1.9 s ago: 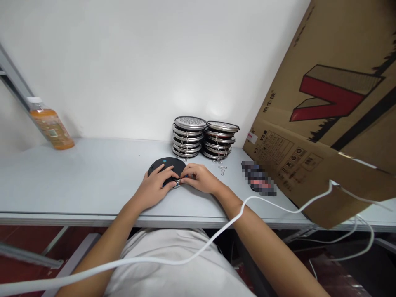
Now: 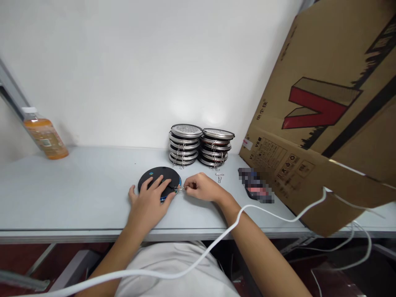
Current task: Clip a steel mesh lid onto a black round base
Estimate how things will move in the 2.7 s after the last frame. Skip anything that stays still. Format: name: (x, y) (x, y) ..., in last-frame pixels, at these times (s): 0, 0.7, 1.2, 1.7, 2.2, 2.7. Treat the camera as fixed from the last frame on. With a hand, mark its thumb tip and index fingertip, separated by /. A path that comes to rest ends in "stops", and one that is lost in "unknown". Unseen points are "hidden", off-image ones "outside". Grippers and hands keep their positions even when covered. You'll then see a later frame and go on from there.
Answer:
black round base with steel mesh lid: (160, 184) (162, 185) (159, 180) (132, 170) (133, 173) (139, 177)
left hand: (173, 193)/(171, 182) (173, 199)/(167, 178) (165, 191)/(163, 173) (130, 174)/(129, 170) (130, 173)/(122, 171) (131, 187)/(117, 179)
right hand: (190, 191)/(186, 193) (189, 183)/(186, 182) (194, 171)/(189, 175) (192, 175)/(188, 178) (193, 176)/(188, 180) (195, 173)/(190, 176)

